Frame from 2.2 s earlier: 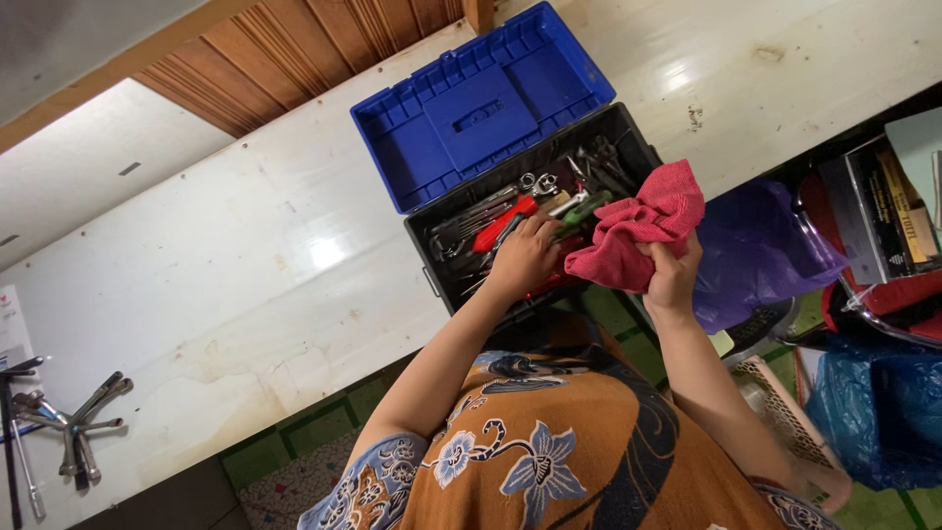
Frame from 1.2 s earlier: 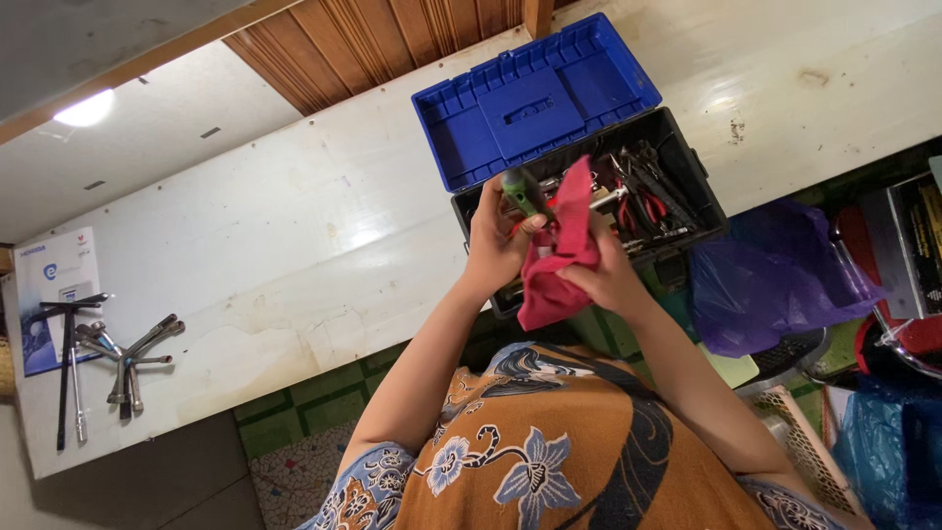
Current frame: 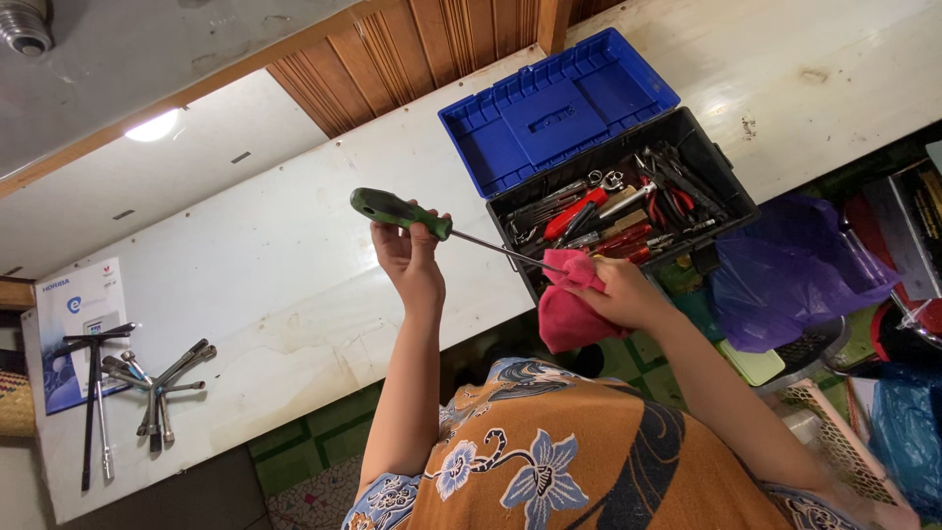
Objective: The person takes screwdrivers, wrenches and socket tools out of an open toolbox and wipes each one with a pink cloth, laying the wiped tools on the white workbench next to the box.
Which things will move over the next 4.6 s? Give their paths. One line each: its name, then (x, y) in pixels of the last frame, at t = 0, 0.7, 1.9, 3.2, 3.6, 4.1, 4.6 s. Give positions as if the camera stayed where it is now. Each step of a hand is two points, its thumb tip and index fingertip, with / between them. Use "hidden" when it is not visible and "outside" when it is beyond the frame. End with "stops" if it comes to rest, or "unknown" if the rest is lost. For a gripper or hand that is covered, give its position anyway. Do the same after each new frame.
pink cloth: (571, 302) (554, 246) (522, 287) (565, 304) (637, 235) (585, 254) (578, 284)
long green-handled screwdriver: (442, 228) (488, 248) (509, 245) (394, 216) (498, 272) (512, 282) (522, 291)
left hand: (419, 223)/(396, 204) (476, 243)/(453, 222) (503, 237)/(482, 215) (390, 234)/(426, 249) (503, 286)/(483, 288) (526, 287)/(514, 285) (525, 291)/(511, 292)
right hand: (571, 287)/(571, 267) (566, 235)/(574, 203) (508, 271)/(511, 243) (563, 291)/(562, 284) (699, 209)/(652, 198) (547, 290)/(532, 253) (551, 302)/(557, 257)

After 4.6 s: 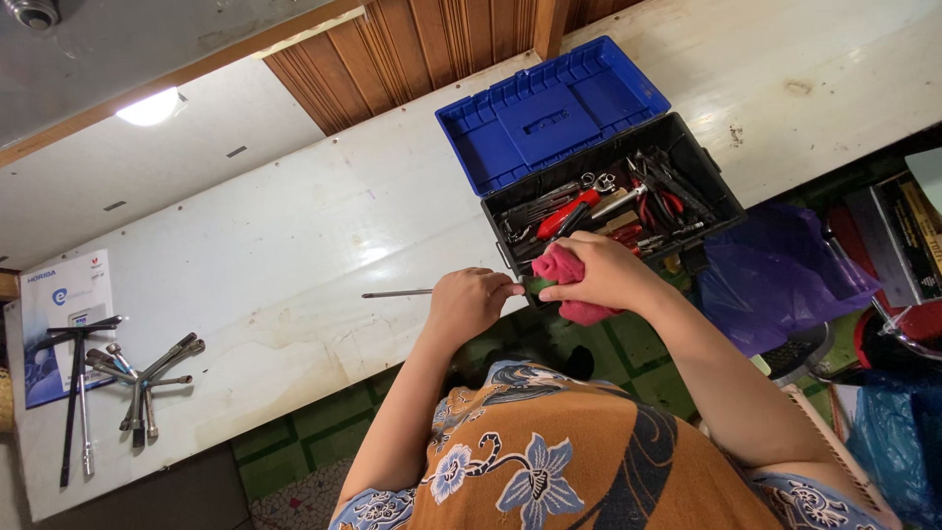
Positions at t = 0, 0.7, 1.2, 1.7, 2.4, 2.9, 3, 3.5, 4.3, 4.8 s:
pink cloth: (574, 283) (568, 256) (625, 235) (571, 242) (569, 281) (610, 286) (604, 268) (576, 317) (532, 305) (535, 272)
long green-handled screwdriver: (518, 289) (534, 256) (497, 260) (507, 272) (511, 284) (480, 282) (480, 284) (506, 279) (461, 242) (502, 301)
left hand: (521, 288)/(508, 290) (535, 269)/(527, 258) (507, 274)/(494, 265) (513, 277)/(502, 271) (522, 296)/(506, 283) (489, 292)/(477, 284) (487, 293)/(477, 285) (512, 292)/(509, 268) (473, 255)/(477, 252) (501, 308)/(487, 289)
right hand: (547, 299)/(553, 255) (595, 276)/(567, 228) (652, 234)/(650, 240) (557, 285)/(532, 261) (539, 318)/(521, 265) (581, 287)/(571, 237) (592, 253)/(578, 212) (552, 311)/(519, 274) (519, 299)/(519, 265) (520, 334)/(501, 258)

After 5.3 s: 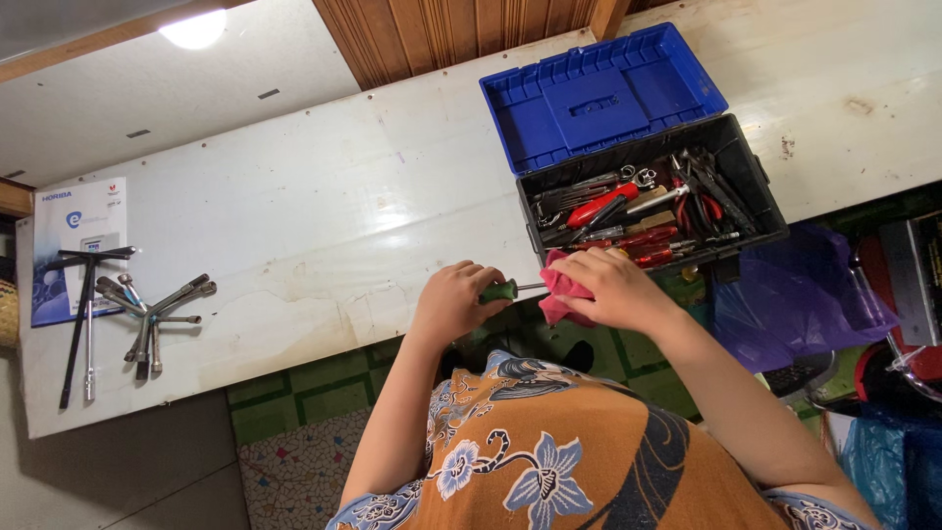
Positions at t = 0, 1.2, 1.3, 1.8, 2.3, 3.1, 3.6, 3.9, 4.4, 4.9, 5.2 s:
pink cloth: (567, 291) (613, 276) (601, 279) (589, 290) (588, 297) (595, 297) (588, 290) (581, 295) (588, 288) (603, 284) (636, 272)
left hand: (508, 302)/(499, 284) (489, 289)/(477, 275) (495, 290)/(485, 275) (494, 293)/(486, 276) (510, 300)/(506, 279) (513, 302)/(507, 282) (486, 296)/(480, 280) (506, 300)/(501, 281) (503, 297)/(496, 279) (506, 292)/(497, 274) (496, 288)/(485, 267)
right hand: (561, 304)/(555, 267) (608, 273)/(600, 238) (590, 281)/(581, 246) (579, 286)/(574, 256) (534, 308)/(525, 265) (534, 311)/(518, 268) (576, 302)/(563, 257) (529, 314)/(517, 266) (551, 304)/(537, 258) (564, 295)/(567, 254) (634, 242)/(648, 214)

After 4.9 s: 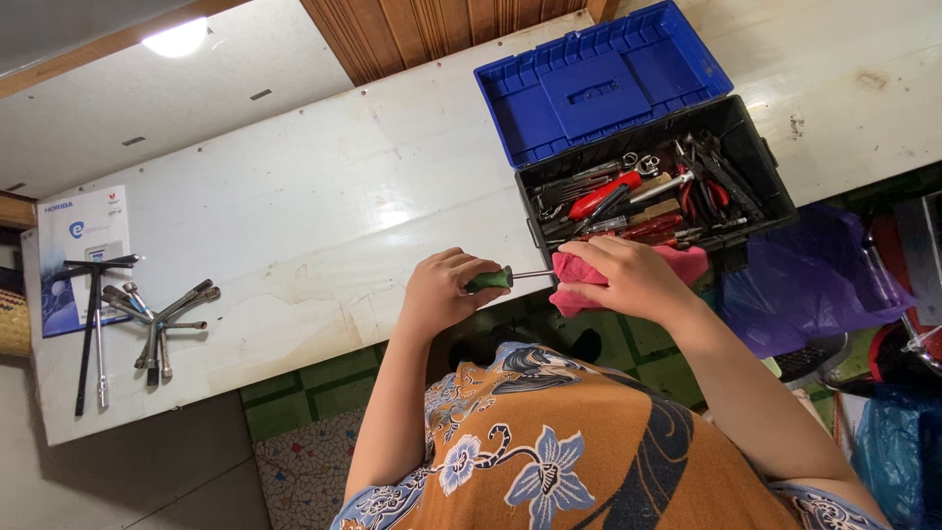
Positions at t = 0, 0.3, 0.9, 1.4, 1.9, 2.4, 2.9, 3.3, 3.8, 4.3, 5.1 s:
pink cloth: (603, 277) (637, 264) (604, 199) (643, 185) (608, 201) (575, 227) (600, 207) (438, 267) (384, 311) (403, 311) (376, 323)
long green-handled screwdriver: (521, 275) (513, 269) (566, 235) (571, 253) (565, 260) (560, 270) (508, 273) (382, 249) (310, 283) (329, 289) (299, 305)
left hand: (505, 289)/(495, 271) (495, 285)/(483, 264) (541, 272)/(529, 262) (553, 283)/(538, 277) (556, 284)/(542, 276) (565, 290)/(546, 272) (521, 296)/(506, 284) (424, 270)/(432, 268) (349, 295)/(392, 273) (356, 293)/(388, 272) (343, 299)/(372, 290)
right hand: (564, 290)/(566, 247) (634, 233)/(648, 204) (698, 210)/(665, 179) (695, 187)/(670, 148) (652, 199)/(637, 166) (617, 225)/(601, 201) (649, 208)/(633, 174) (431, 324)/(444, 245) (411, 359)/(380, 312) (428, 345)/(407, 321) (396, 345)/(376, 326)

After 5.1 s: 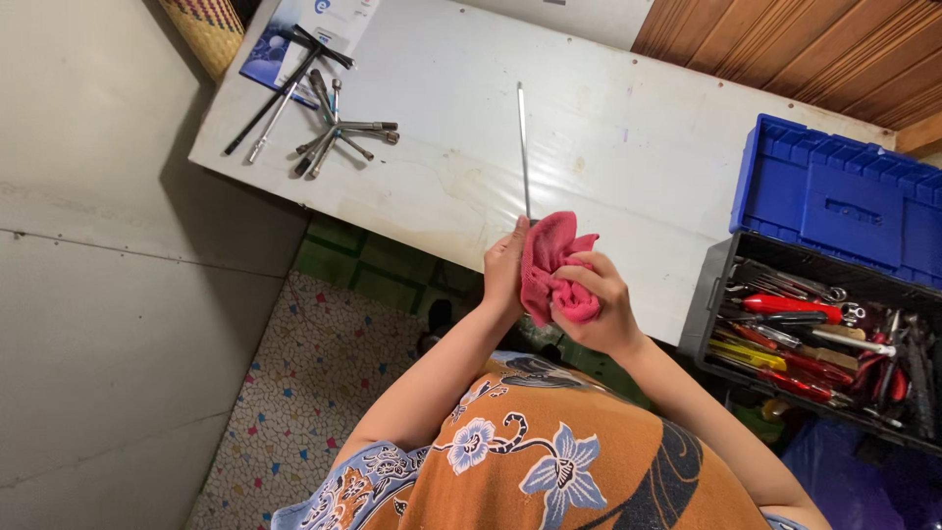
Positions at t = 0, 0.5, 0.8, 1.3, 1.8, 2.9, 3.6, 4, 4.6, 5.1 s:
pink cloth: (556, 268) (473, 223) (451, 219) (475, 221) (477, 219) (438, 132) (517, 198) (578, 226) (729, 398) (769, 448)
long green-handled screwdriver: (528, 209) (454, 167) (445, 149) (433, 142) (441, 138) (395, 54) (396, 46) stops
left hand: (518, 222)/(541, 233) (456, 196)/(473, 192) (443, 188)/(440, 163) (446, 183)/(441, 173) (445, 197)/(432, 180) (397, 111)/(385, 95) (505, 187)/(504, 182) (581, 264)/(580, 252) (746, 332)/(752, 307) (747, 350)/(761, 343)
right hand: (556, 298)/(558, 272) (468, 257)/(469, 223) (450, 242)/(451, 208) (470, 237)/(479, 210) (472, 235)/(481, 207) (435, 152)/(446, 122) (514, 202)/(555, 184) (618, 311)/(677, 276) (725, 436)/(762, 405) (777, 461)/(828, 453)

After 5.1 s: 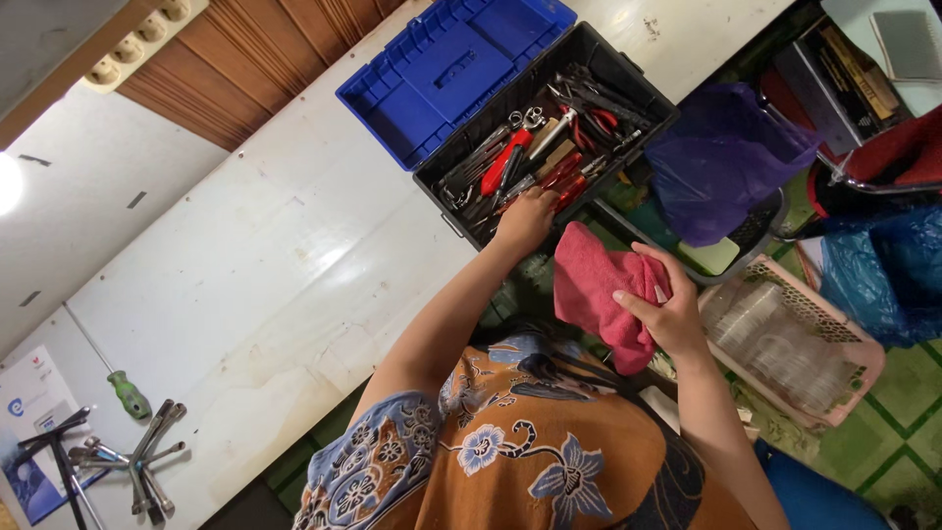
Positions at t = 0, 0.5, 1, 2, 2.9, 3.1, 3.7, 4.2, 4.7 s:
pink cloth: (606, 291) (608, 271) (573, 252) (561, 246) (575, 292) (586, 286) (578, 296) (602, 258) (568, 282)
translucent red-handled screwdriver: (568, 193) (569, 188) (507, 201) (470, 208) (502, 218) (520, 226) (518, 234) (455, 232) (502, 236)
left hand: (554, 214)/(555, 198) (556, 207)/(561, 177) (507, 214)/(515, 188) (476, 217)/(461, 182) (513, 225)/(491, 195) (521, 233)/(502, 197) (522, 241)/(497, 215) (455, 230)/(438, 202) (494, 235)/(478, 212)
right hand: (617, 295)/(635, 246) (621, 274)/(635, 252) (587, 241)/(595, 224) (572, 223)/(544, 200) (558, 235)/(568, 254) (568, 229)/(576, 252) (558, 248)/(558, 253) (617, 199)/(596, 215) (544, 281)/(546, 253)

